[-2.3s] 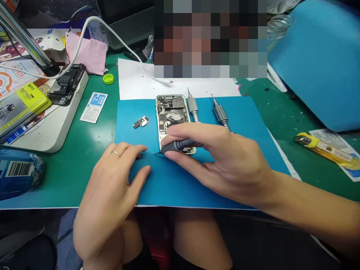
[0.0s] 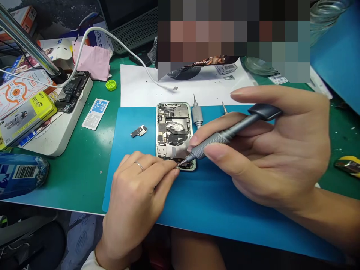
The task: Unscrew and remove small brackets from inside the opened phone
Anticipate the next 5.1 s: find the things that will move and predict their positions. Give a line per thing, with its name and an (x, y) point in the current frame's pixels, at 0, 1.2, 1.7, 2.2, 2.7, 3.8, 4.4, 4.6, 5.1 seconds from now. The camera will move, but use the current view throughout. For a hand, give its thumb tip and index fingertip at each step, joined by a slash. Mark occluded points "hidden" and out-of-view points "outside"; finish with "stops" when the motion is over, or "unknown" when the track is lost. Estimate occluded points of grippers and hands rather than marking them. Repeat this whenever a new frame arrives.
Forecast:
dark gray precision screwdriver with swivel cap: (228, 135) (227, 133) (227, 132) (227, 132) (226, 132) (229, 133) (229, 132) (236, 127) (215, 132)
left hand: (176, 168)/(178, 168) (173, 166)/(176, 170) (171, 166)/(175, 170) (171, 166)/(175, 166) (171, 167)/(177, 165) (172, 166)/(177, 167) (173, 166)/(175, 165) (163, 165)/(165, 157) (156, 171)/(165, 153)
right hand: (198, 146)/(244, 92) (197, 146)/(241, 93) (197, 143)/(234, 92) (201, 140)/(238, 85) (201, 139)/(227, 88) (198, 143)/(212, 92) (196, 145)/(213, 93) (212, 138)/(228, 94) (189, 138)/(200, 108)

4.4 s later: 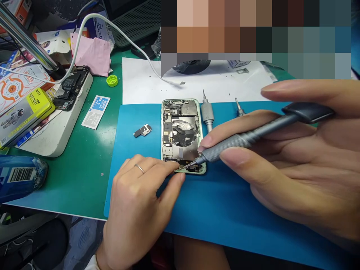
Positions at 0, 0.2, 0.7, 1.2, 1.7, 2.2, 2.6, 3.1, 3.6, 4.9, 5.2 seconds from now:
dark gray precision screwdriver with swivel cap: (254, 136) (266, 130) (239, 136) (229, 146) (228, 146) (230, 142) (226, 139) (225, 139) (230, 141) (225, 146) (223, 146)
left hand: (180, 170)/(182, 168) (169, 169)/(171, 159) (160, 175)/(171, 155) (164, 174)/(171, 155) (165, 173)/(171, 155) (165, 175)/(170, 155) (164, 172)/(168, 152) (165, 172)/(168, 154) (167, 172)/(169, 157) (165, 171)/(175, 174) (165, 173)/(175, 174)
right hand: (208, 148)/(239, 87) (230, 141)/(261, 88) unknown

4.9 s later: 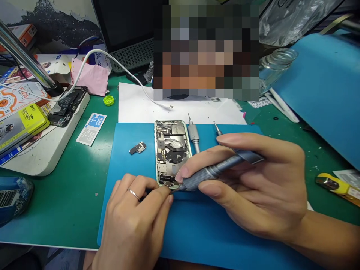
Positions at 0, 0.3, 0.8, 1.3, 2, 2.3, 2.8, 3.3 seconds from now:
right hand: (192, 185)/(223, 141) (195, 184)/(219, 138) (191, 182)/(222, 141) (193, 178)/(215, 124) (193, 179)/(212, 132) (192, 180)/(208, 135) unknown

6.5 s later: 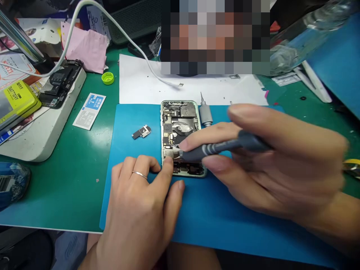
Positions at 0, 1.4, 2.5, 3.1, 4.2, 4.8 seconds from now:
dark gray precision screwdriver with swivel cap: (219, 148) (224, 144) (198, 158) (209, 145) (215, 144) (232, 149)
left hand: (175, 177)/(175, 160) (173, 179)/(173, 164) (171, 178)/(171, 174) (173, 178)/(173, 161) (171, 178)/(172, 169) (167, 177)/(171, 166)

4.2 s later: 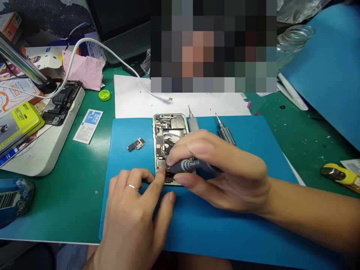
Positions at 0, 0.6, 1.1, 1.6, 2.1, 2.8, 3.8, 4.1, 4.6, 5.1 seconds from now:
dark gray precision screwdriver with swivel cap: (188, 166) (200, 171) (225, 165) (229, 154) (219, 158) (208, 165) (263, 200) (197, 148) (150, 140) (203, 171)
small black and silver metal bracket: (136, 145) (136, 145) (136, 145) (136, 145) (136, 145) (136, 145) (136, 145) (136, 145) (133, 147) (184, 170)
left hand: (165, 189)/(166, 180) (161, 188)/(165, 177) (164, 188)/(166, 169) (169, 195)/(176, 179) (171, 196)/(170, 175) (165, 191)/(167, 171) (164, 192)/(161, 204) (171, 191)/(165, 168) (187, 203)/(164, 171) (161, 187)/(168, 165)
right hand: (180, 174)/(178, 139) (183, 175)/(191, 148) unknown

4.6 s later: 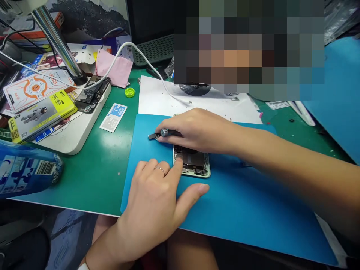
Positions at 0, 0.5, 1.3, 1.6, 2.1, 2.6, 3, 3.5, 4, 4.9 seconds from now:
dark gray precision screwdriver with swivel cap: (169, 133) (219, 162) (213, 164) (210, 167) (215, 166) (234, 141) (240, 138) (216, 168) (220, 171) (222, 172)
small black and silver metal bracket: (154, 137) (200, 160) (199, 164) (197, 165) (198, 164) hidden hidden hidden hidden hidden
silver precision screwdriver: (211, 123) (211, 123) (211, 123) (211, 123) (211, 123) (220, 122) (238, 121) (236, 124) stops
left hand: (207, 183)/(182, 160) (180, 172)/(188, 153) (193, 182)/(201, 165) (195, 181)/(202, 164) (197, 182)/(205, 166) (204, 190)/(214, 173) (206, 185)/(215, 170) (205, 179)/(209, 173) (203, 179)/(208, 164) (197, 181)/(209, 168)
right hand: (160, 137)/(157, 135) (208, 163)/(197, 159) (203, 166)/(194, 165) (202, 165)/(198, 168) (206, 162)/(197, 163) (224, 140)/(219, 141) (232, 138)/(250, 146) (207, 165)/(199, 163) (213, 165)/(200, 165) (216, 165)/(208, 169)

